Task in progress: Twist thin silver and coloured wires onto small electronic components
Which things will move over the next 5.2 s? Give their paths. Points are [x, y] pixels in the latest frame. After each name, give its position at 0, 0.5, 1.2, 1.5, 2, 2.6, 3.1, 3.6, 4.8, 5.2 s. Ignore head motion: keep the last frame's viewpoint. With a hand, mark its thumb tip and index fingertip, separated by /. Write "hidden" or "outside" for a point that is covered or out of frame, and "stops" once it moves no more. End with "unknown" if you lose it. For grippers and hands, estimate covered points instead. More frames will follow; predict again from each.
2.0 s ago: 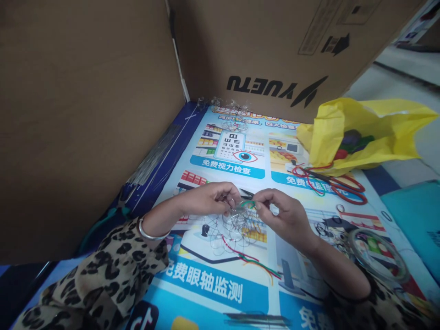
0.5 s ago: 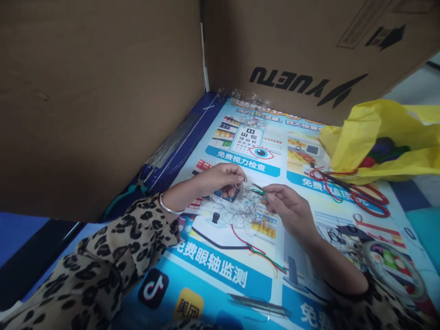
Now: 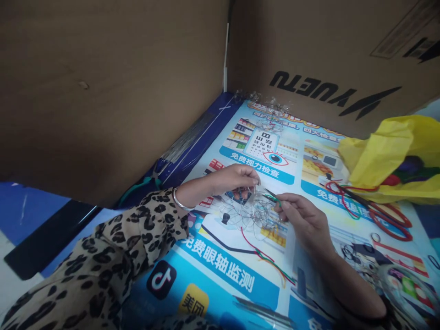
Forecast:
silver wire loop assembly: [260, 195] [261, 195] [260, 197] [262, 197] [262, 194] [261, 190] [257, 194] [261, 184] [257, 189] [257, 187]
left hand: [257, 183]/[259, 184] [258, 182]/[258, 185] [259, 182]/[258, 185] [261, 180]/[257, 184] [264, 176]/[261, 185] [255, 177]/[255, 181] [248, 188]/[249, 186] [250, 169]/[251, 171] [247, 163]/[246, 162] [246, 162]/[245, 161]
right hand: [282, 203]/[277, 197] [282, 204]/[277, 198] [283, 204]/[277, 200] [299, 199]/[296, 193] [280, 204]/[279, 200] [291, 197]/[290, 194] [290, 197]/[290, 193] [289, 201]/[291, 193] [278, 220]/[276, 213] [282, 218]/[280, 222]

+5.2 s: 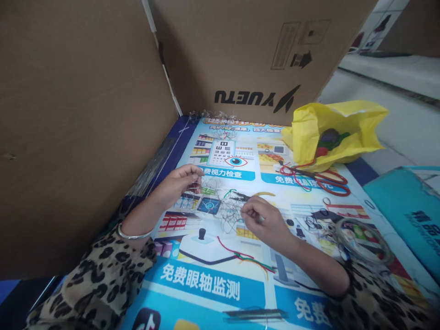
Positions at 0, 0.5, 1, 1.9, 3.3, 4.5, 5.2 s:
right hand: [246, 214]/[244, 219] [248, 214]/[247, 218] [250, 214]/[249, 218] [248, 212]/[243, 211] [256, 204]/[251, 202] [257, 213]/[258, 217] [264, 202]/[264, 209]

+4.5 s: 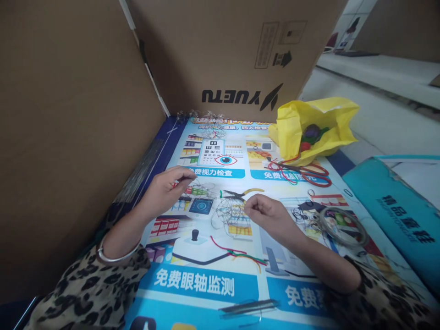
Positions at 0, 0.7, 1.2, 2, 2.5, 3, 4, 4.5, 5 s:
silver wire loop assembly: [212, 194] [213, 194] [213, 194] [213, 192] [209, 188] [205, 190] [201, 194] [203, 193] [206, 196]
left hand: [190, 180]/[195, 179] [189, 180]/[195, 179] [189, 180]/[197, 182] [189, 180]/[197, 181] [189, 180]/[196, 180] [190, 185]/[196, 185] [190, 188]/[189, 185] [206, 198]/[196, 177] [202, 204]/[198, 183]
right hand: [247, 210]/[248, 213] [253, 198]/[254, 205] [253, 219]/[248, 210] [249, 204]/[251, 204] [225, 193]/[226, 191] [219, 195]/[226, 197] [213, 199]/[218, 198] [215, 197]/[220, 199] [216, 202]/[219, 202]

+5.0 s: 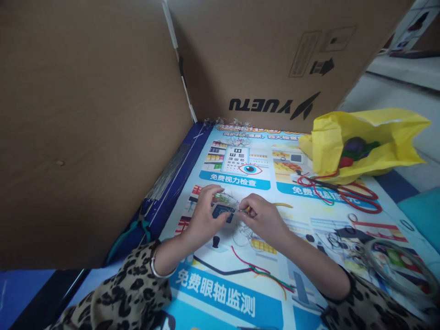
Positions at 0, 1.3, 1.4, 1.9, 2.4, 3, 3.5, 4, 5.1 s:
silver wire loop assembly: [230, 204] [229, 213] [229, 213] [227, 215] [226, 219] [220, 215] stops
left hand: [225, 212]/[224, 190] [216, 213]/[214, 215] [216, 214]/[214, 215] [212, 218]/[213, 221] [208, 219]/[210, 218] [198, 215]/[200, 207] [202, 208]/[202, 201] [200, 208]/[202, 203] [199, 209]/[202, 206]
right hand: [240, 212]/[243, 213] [248, 228]/[247, 218] [248, 227]/[246, 220] [248, 229]/[247, 223] stops

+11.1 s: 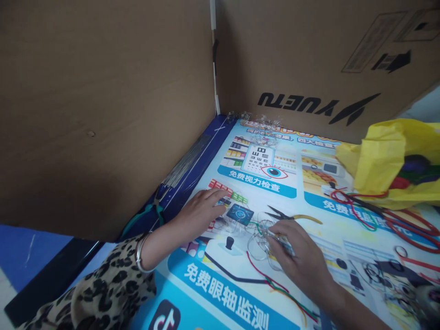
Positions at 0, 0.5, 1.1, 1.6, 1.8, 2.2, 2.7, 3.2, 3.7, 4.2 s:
silver wire loop assembly: [241, 218] [243, 221] [242, 221] [243, 223] [244, 222] [244, 227] [238, 232] [233, 233] [231, 232] [236, 225]
left hand: [213, 211]/[224, 214] [220, 212]/[229, 212] [231, 202]/[227, 213] [231, 205]/[233, 217] [231, 205]/[234, 217] [233, 208]/[233, 221] [233, 207]/[233, 220] [233, 209]/[233, 222] stops
right hand: [270, 237]/[269, 232] [273, 234]/[273, 231] [275, 233]/[276, 230] [275, 234]/[276, 231] [276, 235]/[277, 231] [276, 234]/[278, 231] [263, 230]/[261, 227] [248, 236]/[247, 239] [243, 236]/[246, 242] [255, 219]/[255, 223]

